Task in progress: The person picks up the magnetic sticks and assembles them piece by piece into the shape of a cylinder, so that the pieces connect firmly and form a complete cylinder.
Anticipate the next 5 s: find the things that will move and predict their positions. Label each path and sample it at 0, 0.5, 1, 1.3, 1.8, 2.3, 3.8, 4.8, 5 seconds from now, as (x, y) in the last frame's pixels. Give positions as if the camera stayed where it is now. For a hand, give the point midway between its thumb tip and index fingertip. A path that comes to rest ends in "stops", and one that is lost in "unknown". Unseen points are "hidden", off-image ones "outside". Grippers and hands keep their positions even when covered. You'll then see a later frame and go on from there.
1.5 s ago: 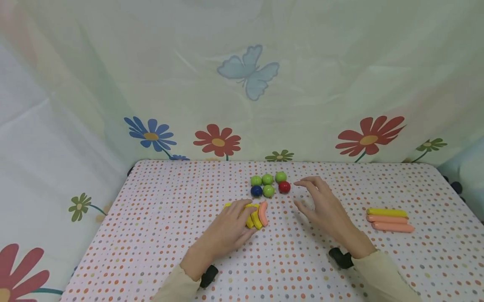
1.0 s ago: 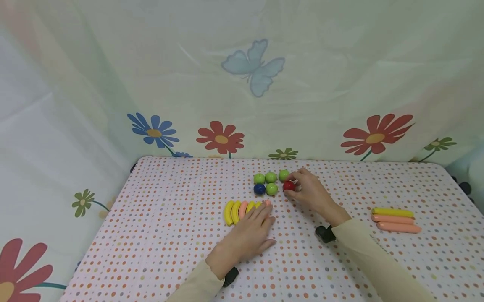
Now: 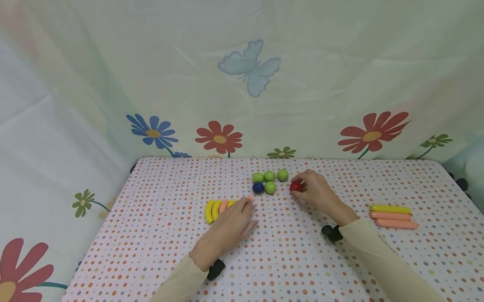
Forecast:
red ball: (295, 187) (291, 195) (278, 207) (275, 207) (281, 211) (308, 210) (297, 211) (294, 215) (294, 215)
dark blue ball: (258, 187) (258, 187) (258, 187) (258, 187) (258, 187) (261, 188) (263, 214) stops
pink curved stick: (250, 200) (260, 208) (265, 210) (263, 209) (267, 211) (289, 213) (279, 207) stops
left hand: (266, 215) (267, 212) (272, 212) (272, 213) (275, 215) (272, 190) (275, 215) stops
right hand: (303, 189) (299, 198) (285, 209) (281, 210) (285, 214) (310, 214) (298, 213) (295, 216) (293, 215)

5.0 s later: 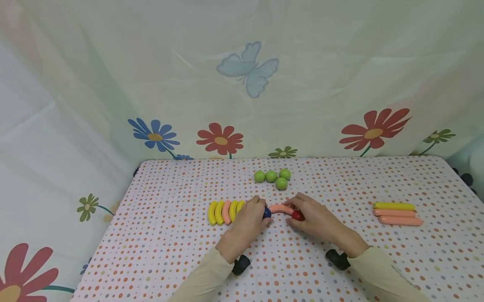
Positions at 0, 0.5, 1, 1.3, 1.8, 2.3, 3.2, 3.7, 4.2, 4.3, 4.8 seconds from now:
red ball: (297, 215) (301, 218) (301, 220) (300, 220) (308, 218) (306, 220) (314, 219) (338, 225) (335, 236) (334, 241) (314, 239)
dark blue ball: (266, 212) (267, 215) (267, 216) (267, 210) (278, 201) (277, 202) (281, 209) (301, 215) (300, 216) (301, 217) (292, 207)
green ball: (281, 184) (281, 184) (281, 184) (281, 184) (281, 184) (281, 184) (281, 184) (280, 193) (279, 198) (278, 199) (257, 205)
pink curved stick: (281, 208) (285, 211) (282, 210) (283, 208) (294, 203) (294, 206) (300, 209) (321, 215) (320, 219) (318, 220) (307, 219)
yellow curved stick: hidden hidden (251, 209) (253, 208) (256, 208) (263, 209) (268, 228) (291, 232) (287, 230) (284, 227) (274, 211)
left hand: (279, 215) (266, 210) (262, 209) (262, 210) (268, 210) (275, 210) (285, 203) (296, 187) (290, 196) (286, 201) (266, 203)
right hand: (296, 214) (298, 216) (297, 222) (296, 221) (306, 214) (305, 212) (312, 214) (334, 220) (332, 221) (329, 223) (313, 215)

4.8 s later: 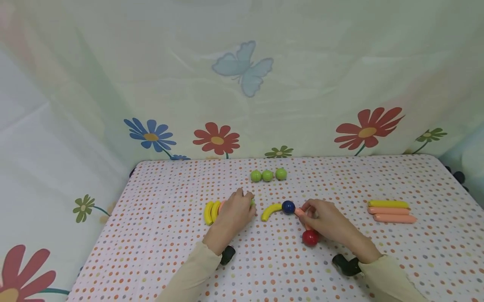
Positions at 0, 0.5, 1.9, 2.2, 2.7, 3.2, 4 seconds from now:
red ball: (310, 237) (301, 229) (294, 231) (294, 231) (293, 231) (294, 231) (276, 236)
green ball: (252, 203) (254, 207) (257, 203) (257, 203) (257, 203) (257, 203) (261, 198)
pink curved stick: (302, 217) (299, 208) (297, 211) (296, 210) (297, 211) (298, 212) (287, 234)
yellow curved stick: (270, 210) (270, 197) (271, 195) (271, 195) (271, 195) (271, 195) (278, 197)
left hand: (262, 202) (269, 209) (269, 203) (249, 204) (256, 218) (263, 212) (266, 206)
right hand: (309, 214) (309, 208) (303, 235) (301, 234) (300, 235) (302, 235) (285, 239)

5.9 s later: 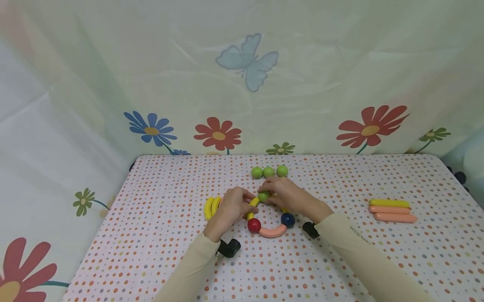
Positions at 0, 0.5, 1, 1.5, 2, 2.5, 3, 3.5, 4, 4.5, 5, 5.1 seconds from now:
yellow curved stick: (283, 209) (276, 199) (279, 203) stops
right hand: (273, 199) (277, 201) (297, 228) (296, 226) (271, 224) (261, 228) (261, 231) (274, 199) (272, 199) (349, 194) (395, 199) (395, 200)

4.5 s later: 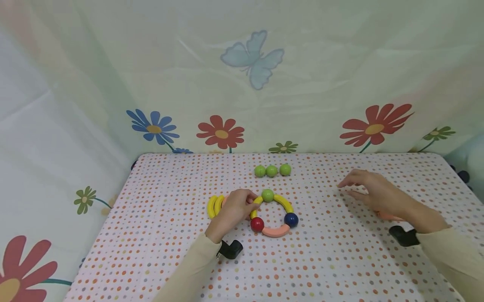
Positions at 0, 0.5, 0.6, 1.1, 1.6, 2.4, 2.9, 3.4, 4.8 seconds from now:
yellow straight stick: (392, 201) (392, 201) (392, 201) (372, 194) (280, 185) (269, 181) stops
pink straight stick: (393, 209) (393, 209) (393, 209) (393, 209) (393, 209) (393, 209) (393, 209) (395, 209) (295, 207)
right hand: (352, 193) (399, 198) (398, 199) (373, 196) (289, 184) (279, 181) (307, 183) (395, 203) (305, 207)

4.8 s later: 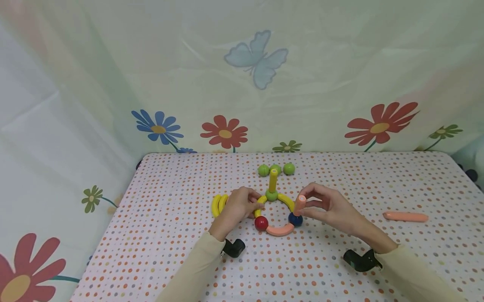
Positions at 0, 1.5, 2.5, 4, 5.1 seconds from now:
pink straight stick: (405, 216) (402, 218) (273, 179) (259, 214) (260, 212)
right hand: (309, 207) (405, 213) (283, 181) (267, 210) (297, 172)

